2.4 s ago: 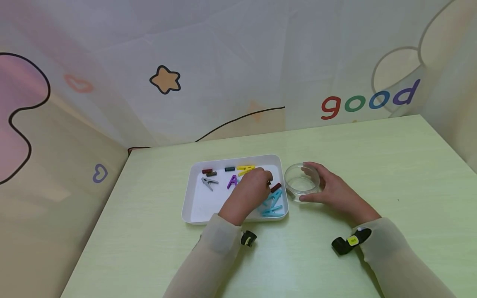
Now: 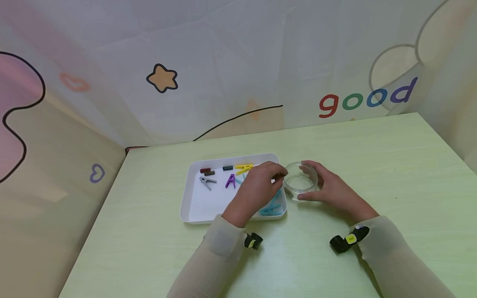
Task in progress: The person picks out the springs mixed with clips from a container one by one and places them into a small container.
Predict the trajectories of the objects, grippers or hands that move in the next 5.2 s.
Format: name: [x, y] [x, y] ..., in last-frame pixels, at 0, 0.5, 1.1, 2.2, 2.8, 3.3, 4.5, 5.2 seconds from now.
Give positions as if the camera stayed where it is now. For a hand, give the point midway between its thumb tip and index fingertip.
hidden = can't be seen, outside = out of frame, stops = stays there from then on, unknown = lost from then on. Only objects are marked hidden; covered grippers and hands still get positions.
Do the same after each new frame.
dark brown spring: [279, 177] [282, 177] [287, 179] [294, 184] [297, 185] hidden [309, 181] [309, 181]
left hand: [285, 176] [287, 176] [292, 178] [296, 184] [297, 185] [296, 185] [284, 180] [280, 178]

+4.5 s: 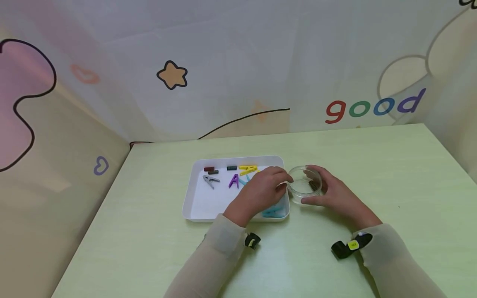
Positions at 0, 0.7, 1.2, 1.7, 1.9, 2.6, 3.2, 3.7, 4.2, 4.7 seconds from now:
left hand: [289, 182] [284, 180] [282, 180] [282, 181] [282, 181] [283, 182] [283, 183] [282, 183] stops

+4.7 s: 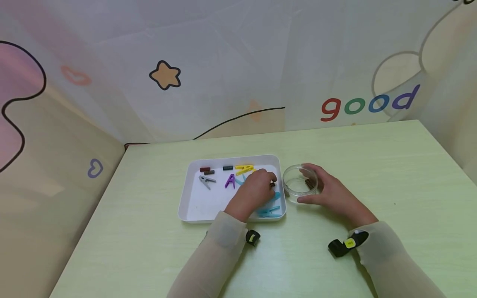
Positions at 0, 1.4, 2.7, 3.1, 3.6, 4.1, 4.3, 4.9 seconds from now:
dark red spring: [272, 185] [267, 174] [273, 172] [278, 173] [284, 177] [289, 180] [291, 180] [294, 184]
left hand: [275, 183] [271, 174] [276, 171] [280, 172] [286, 176] [290, 178] [292, 180] [293, 183]

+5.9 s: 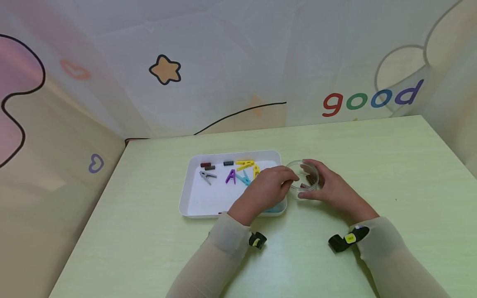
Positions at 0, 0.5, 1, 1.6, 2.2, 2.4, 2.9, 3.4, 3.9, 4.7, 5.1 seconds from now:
left hand: [294, 180] [292, 179] [287, 177] [277, 173] [269, 168] [267, 168] [260, 164] [253, 162] [246, 159] [238, 157] [237, 159]

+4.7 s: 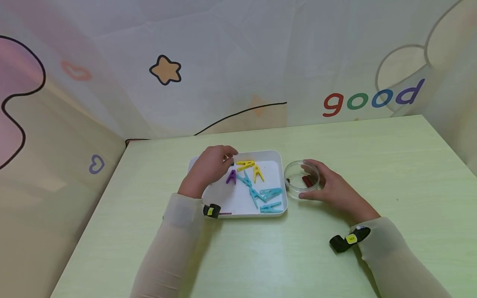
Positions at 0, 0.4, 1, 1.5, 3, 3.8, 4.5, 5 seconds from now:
left hand: [239, 157] [237, 159] [236, 160] [237, 160] [237, 163] stops

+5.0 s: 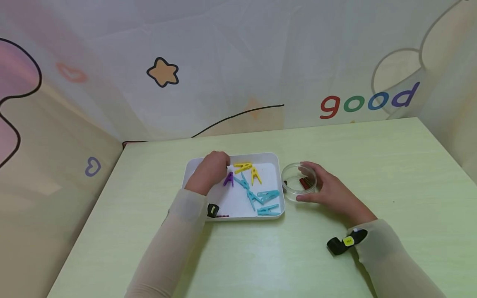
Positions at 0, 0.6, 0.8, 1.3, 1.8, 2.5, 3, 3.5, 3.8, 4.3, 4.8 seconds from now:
dark green spring: [227, 166] [229, 163] [230, 163] [231, 164] [233, 164] [239, 166] [244, 167] [250, 169] [256, 172] [265, 174] [274, 175]
left hand: [232, 167] [233, 164] [234, 163] [234, 163] [237, 163] [244, 166] [250, 167] [256, 169] [261, 170] [270, 172] [280, 174]

